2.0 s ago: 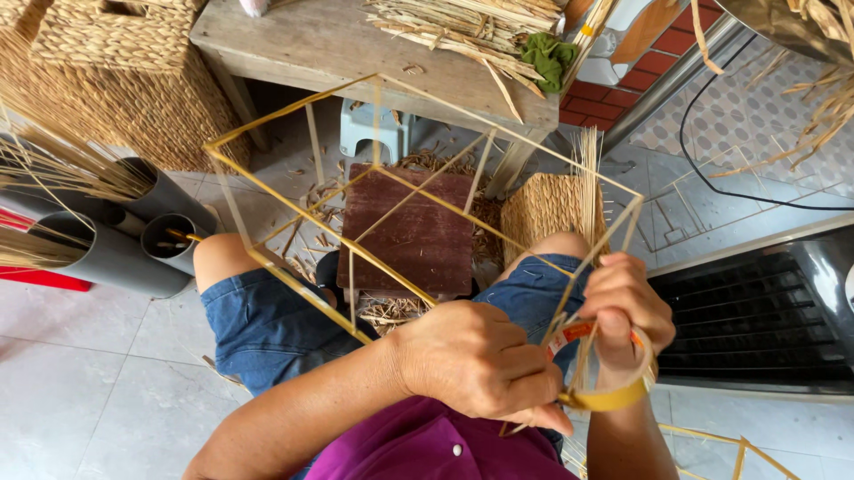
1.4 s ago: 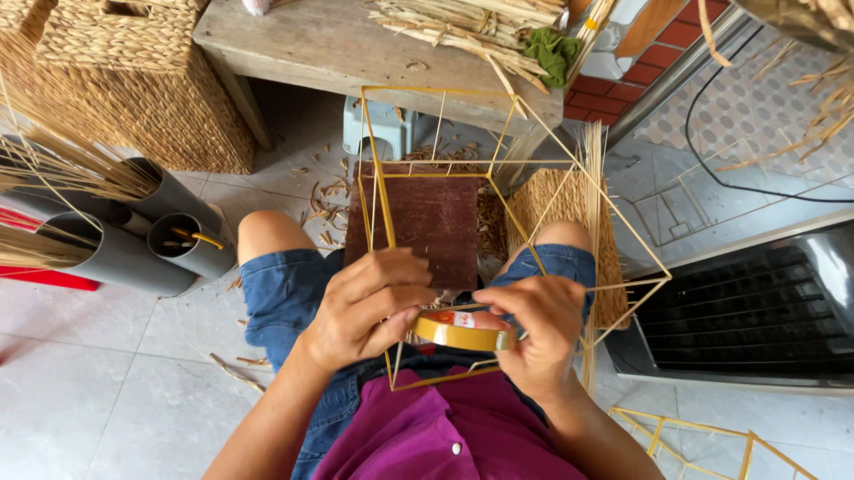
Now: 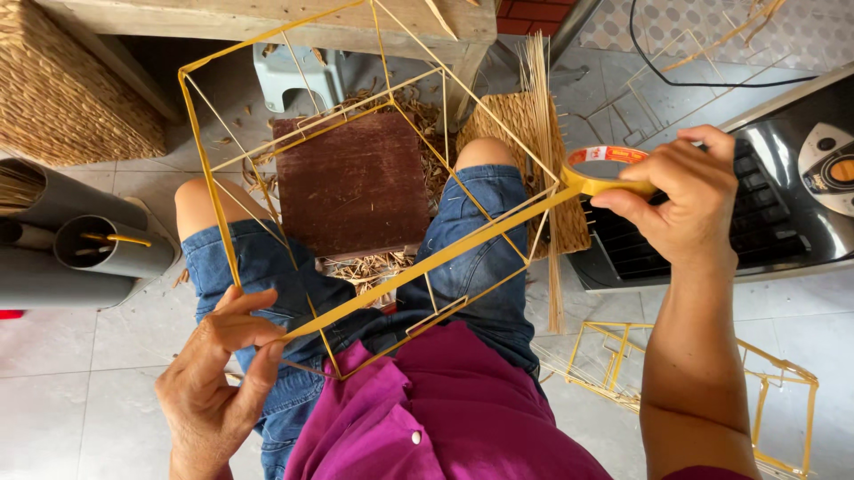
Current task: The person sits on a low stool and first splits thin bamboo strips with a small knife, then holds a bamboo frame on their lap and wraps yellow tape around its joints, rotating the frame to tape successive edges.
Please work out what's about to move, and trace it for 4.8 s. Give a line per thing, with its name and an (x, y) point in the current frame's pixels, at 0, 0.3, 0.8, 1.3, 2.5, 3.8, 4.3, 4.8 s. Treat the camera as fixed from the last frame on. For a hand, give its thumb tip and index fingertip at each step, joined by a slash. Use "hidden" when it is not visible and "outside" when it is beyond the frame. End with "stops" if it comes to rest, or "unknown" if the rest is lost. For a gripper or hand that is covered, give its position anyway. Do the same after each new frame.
box-shaped stick frame with yellow taped edges: (370, 183) (370, 183) (370, 180) (374, 188) (367, 186) (368, 178) (370, 172) (316, 203)
roll of yellow tape: (608, 172) (597, 166) (534, 185) (529, 187) (529, 187) hidden (552, 179) (507, 221)
left hand: (277, 336)/(271, 332) (275, 337)/(270, 336) (280, 335)/(270, 330) (285, 329)/(294, 326) (354, 306)/(364, 268) (465, 256)/(469, 213) (524, 210)/(526, 199) (517, 282)/(450, 285)
right hand: (590, 199)/(635, 189) (577, 189)/(619, 182) (570, 185)/(573, 162) (417, 282)/(405, 262) (420, 258)/(392, 235) (504, 224)/(496, 190) (544, 191)/(552, 161) (492, 175)/(497, 122)

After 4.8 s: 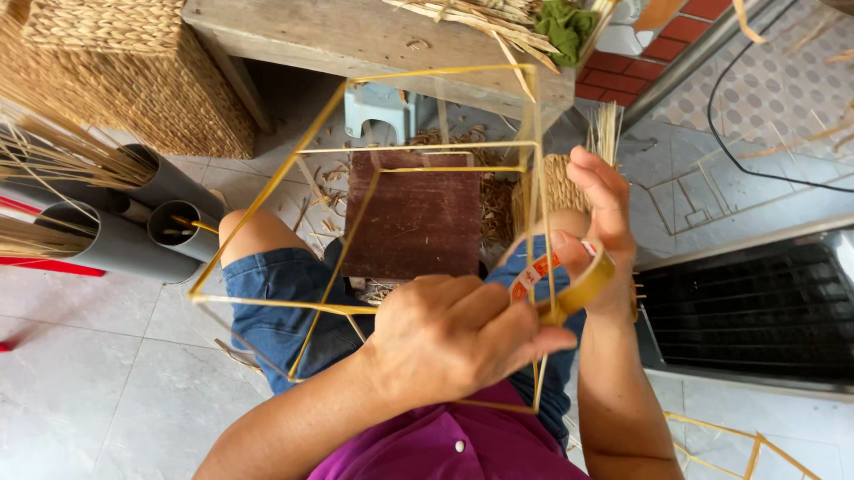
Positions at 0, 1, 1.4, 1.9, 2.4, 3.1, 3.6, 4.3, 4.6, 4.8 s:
box-shaped stick frame with yellow taped edges: (394, 233) (422, 219) (429, 226) (425, 225) (408, 245) (409, 239) (421, 216) stops
roll of yellow tape: (563, 281) (329, 303) (318, 322) (566, 283) (691, 237) (654, 221) (634, 213) stops
left hand: (567, 343)/(501, 332) (278, 341)/(277, 314) (271, 343)/(271, 315) (252, 335)/(248, 315) (219, 331)/(213, 332) (224, 328)/(215, 320) (262, 317)/(260, 303) (353, 289)/(342, 272) (368, 285)/(369, 247) (414, 276)/(419, 250)
right hand: (555, 234)/(567, 187) (359, 307)/(367, 281) (356, 362)/(358, 325) (621, 345)/(608, 305) (682, 260)/(718, 254) (640, 232)/(668, 231) (488, 267)/(478, 243) (405, 273)/(376, 245) (488, 246)/(470, 219) (472, 253)/(458, 223)

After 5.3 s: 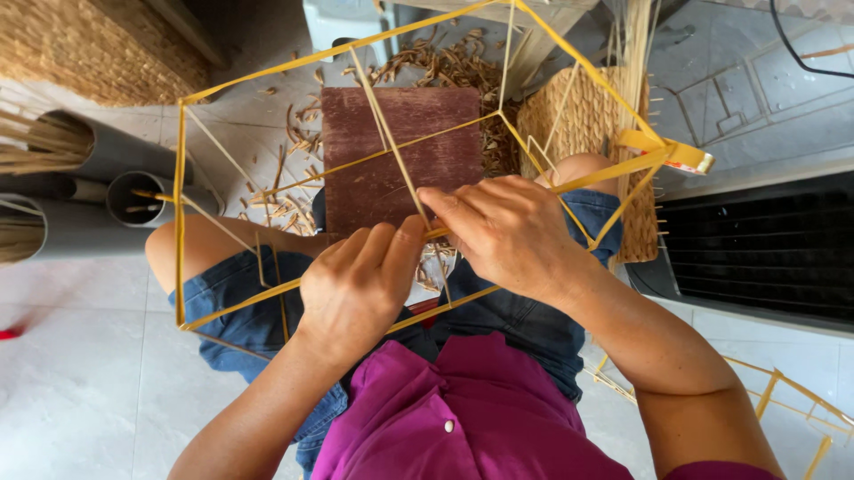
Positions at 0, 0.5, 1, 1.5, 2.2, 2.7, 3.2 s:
box-shaped stick frame with yellow taped edges: (407, 184) (408, 188) (390, 191) (385, 184) (397, 178) (379, 173) (393, 165)
left hand: (413, 237)/(413, 219) (447, 238)/(479, 190) (631, 173)/(623, 160) (638, 164)/(616, 162) (270, 245)/(261, 222) (400, 233)/(405, 180) (561, 150)/(556, 151)
right hand: (449, 226)/(436, 193) (580, 182)/(572, 139) (658, 199)/(701, 173) (658, 206)/(715, 185) (589, 210)/(606, 179) (562, 213)/(557, 192) (592, 236)/(593, 225)

